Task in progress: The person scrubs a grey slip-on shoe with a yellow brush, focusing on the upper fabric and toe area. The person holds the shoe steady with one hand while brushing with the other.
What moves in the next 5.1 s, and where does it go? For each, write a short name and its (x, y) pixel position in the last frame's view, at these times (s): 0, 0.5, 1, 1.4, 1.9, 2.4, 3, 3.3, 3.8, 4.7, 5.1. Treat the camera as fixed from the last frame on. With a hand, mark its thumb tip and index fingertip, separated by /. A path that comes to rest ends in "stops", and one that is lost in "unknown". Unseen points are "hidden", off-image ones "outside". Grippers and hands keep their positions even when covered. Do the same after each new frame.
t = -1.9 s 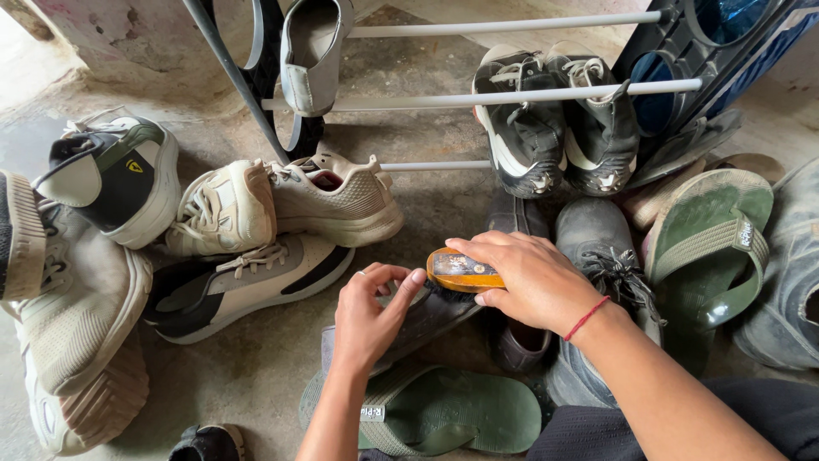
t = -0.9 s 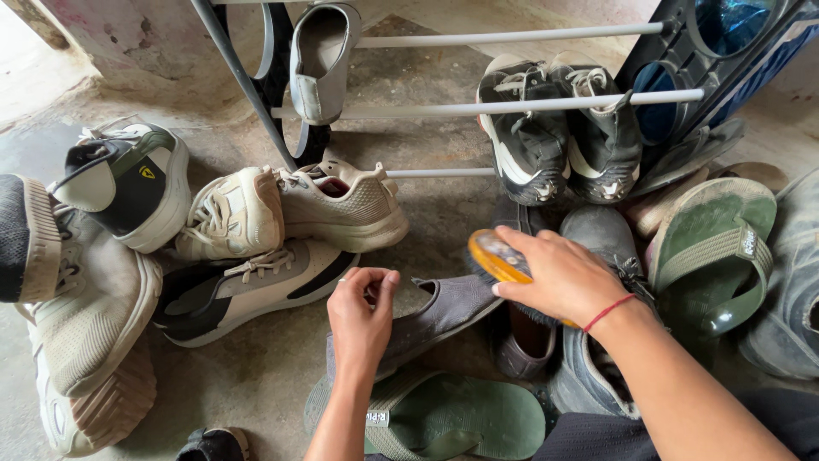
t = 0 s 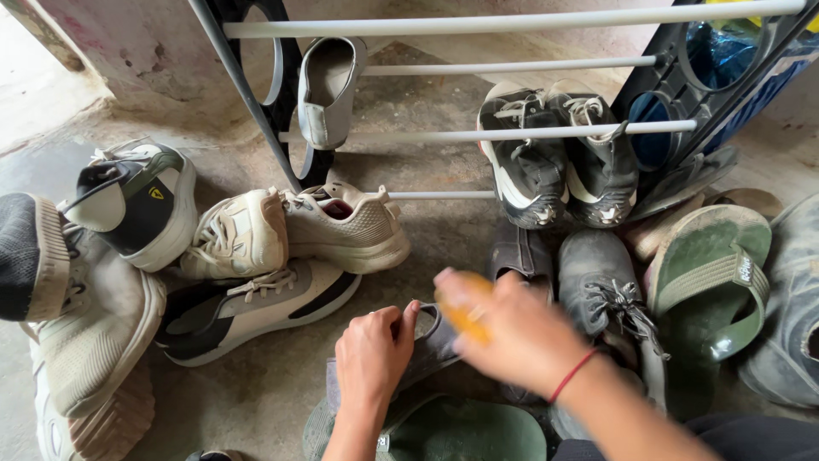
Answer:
yellow shoe brush: (479, 314) (494, 302) (499, 311) (474, 319) (474, 321) (471, 313) (519, 306) (471, 345) (457, 353) (492, 304) (532, 290)
left hand: (417, 305)/(397, 333) (411, 309)/(401, 333) (411, 308)/(400, 321) (414, 319)/(410, 290) (414, 319)/(411, 311) (413, 319)/(409, 311) (412, 318)/(407, 313) (412, 318)/(404, 314) (408, 321)/(406, 312) (413, 315)/(408, 308) (413, 315)/(408, 310)
right hand: (461, 350)/(443, 278) (476, 331)/(462, 270) (476, 325)/(465, 264) (452, 350)/(432, 280) (455, 352)/(435, 285) (461, 346)/(437, 283) (490, 318)/(485, 261) (451, 363)/(435, 295) (433, 379)/(419, 297) (474, 327)/(481, 264) (504, 297)/(517, 235)

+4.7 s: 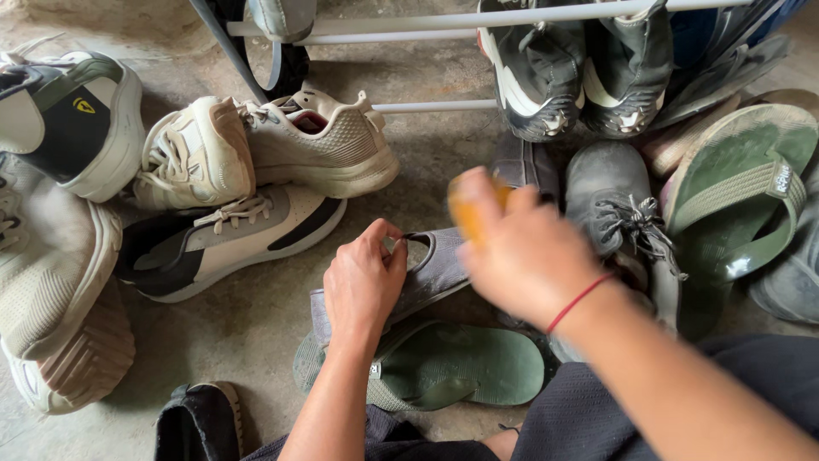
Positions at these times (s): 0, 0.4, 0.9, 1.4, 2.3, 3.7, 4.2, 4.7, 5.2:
yellow shoe brush: (489, 230) (535, 214) (549, 222) (521, 233) (516, 218) (481, 243) (462, 257) (453, 267) (464, 244)
right hand: (468, 256)/(478, 186) (503, 223)/(521, 151) (514, 227)/(532, 155) (499, 253)/(486, 203) (504, 244)/(483, 199) (477, 263)/(456, 204) (473, 298)/(447, 221) (457, 309)/(429, 216) (476, 282)/(443, 211)

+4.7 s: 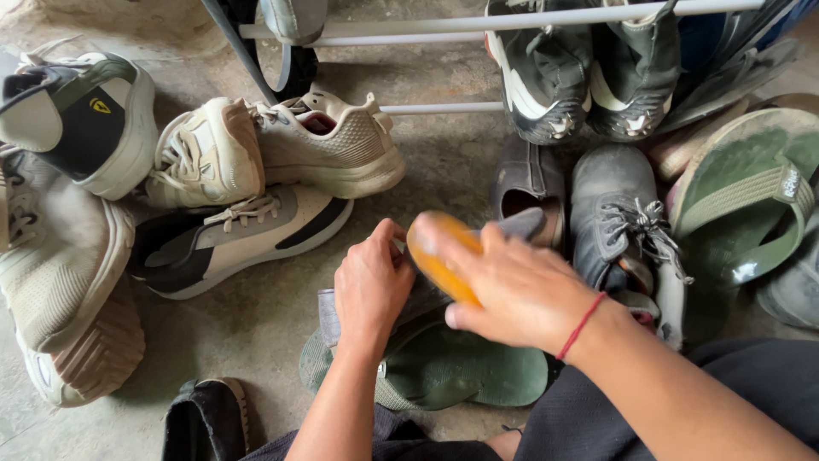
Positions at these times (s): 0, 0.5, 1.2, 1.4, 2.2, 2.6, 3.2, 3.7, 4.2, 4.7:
yellow shoe brush: (461, 269) (472, 246) (540, 226) (466, 261) (533, 222) (503, 233) (524, 222) (521, 233) (514, 225) (511, 230)
right hand: (465, 311)/(436, 218) (483, 284)/(450, 214) (549, 255)/(503, 199) (491, 266)/(442, 257) (542, 251)/(488, 207) (516, 264)/(464, 219) (502, 265)/(462, 203) (498, 281)/(465, 216) (490, 271)/(462, 207) (491, 276)/(451, 219)

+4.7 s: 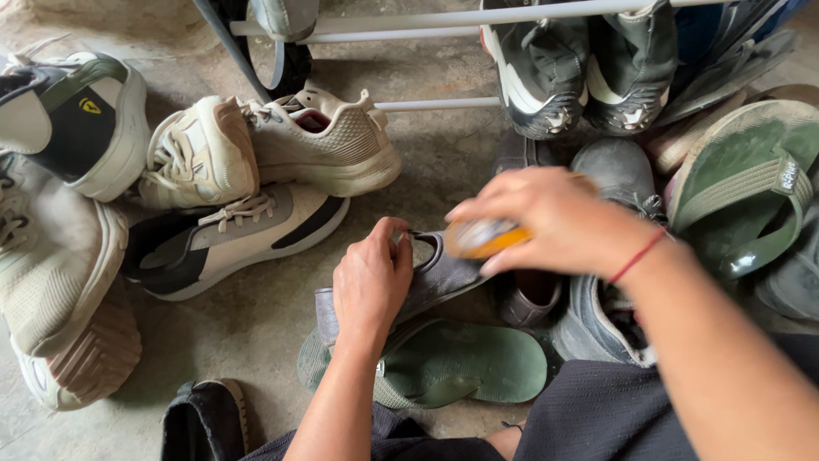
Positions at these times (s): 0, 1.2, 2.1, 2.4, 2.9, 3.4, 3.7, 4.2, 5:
yellow shoe brush: (508, 228) (494, 244) (471, 261) (527, 218) (501, 232) (496, 228) (550, 208) (568, 228) (540, 242)
right hand: (489, 275)/(448, 218) (488, 290)/(436, 240) (473, 311)/(419, 266) (506, 264)/(463, 211) (482, 279)/(444, 221) (461, 265)/(462, 209) (499, 228)/(512, 181) (516, 218)/(533, 164) (491, 235)/(493, 191)

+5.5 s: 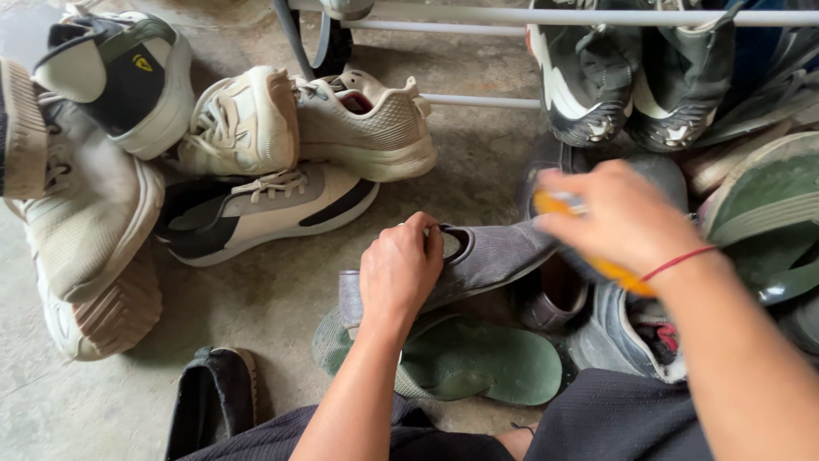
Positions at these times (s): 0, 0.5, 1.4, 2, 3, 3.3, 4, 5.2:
yellow shoe brush: (589, 239) (602, 237) (604, 237) (582, 242) (564, 249) (614, 235) (528, 251) (609, 231)
right hand: (537, 224)/(544, 176) (544, 222)/(551, 174) (546, 221)/(555, 168) (542, 228)/(553, 171) (527, 238)/(536, 200) (547, 226)/(572, 184) (501, 265)/(515, 206) (546, 226)/(558, 181)

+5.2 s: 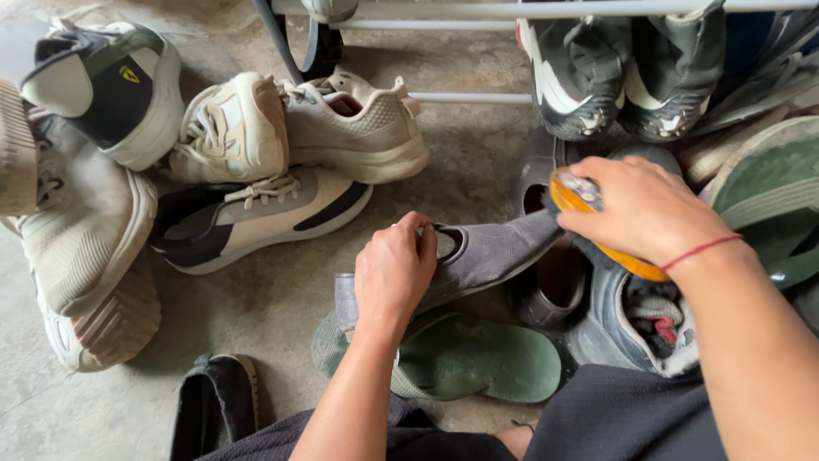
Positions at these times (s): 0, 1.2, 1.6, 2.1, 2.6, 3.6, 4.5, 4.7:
yellow shoe brush: (605, 224) (503, 251) (500, 252) (502, 254) (498, 254) (584, 242) (492, 276) (562, 226)
grey slip-on shoe: (444, 265) (433, 269) (437, 267) (437, 268) (444, 280) (470, 296) (428, 269) (445, 260)
left hand: (430, 227)/(425, 228) (425, 228)/(420, 227) (428, 228)/(421, 227) (430, 230)/(425, 228) (433, 233)/(428, 230) (460, 245)/(467, 274) (456, 275)/(452, 271) (456, 273)/(455, 269)
right hand: (541, 221)/(552, 175) (528, 271)/(465, 242) (524, 271)/(459, 255) (514, 286)/(448, 247) (478, 292)/(461, 217) (554, 248)/(551, 179) (471, 284)/(478, 200) (528, 231)/(553, 160)

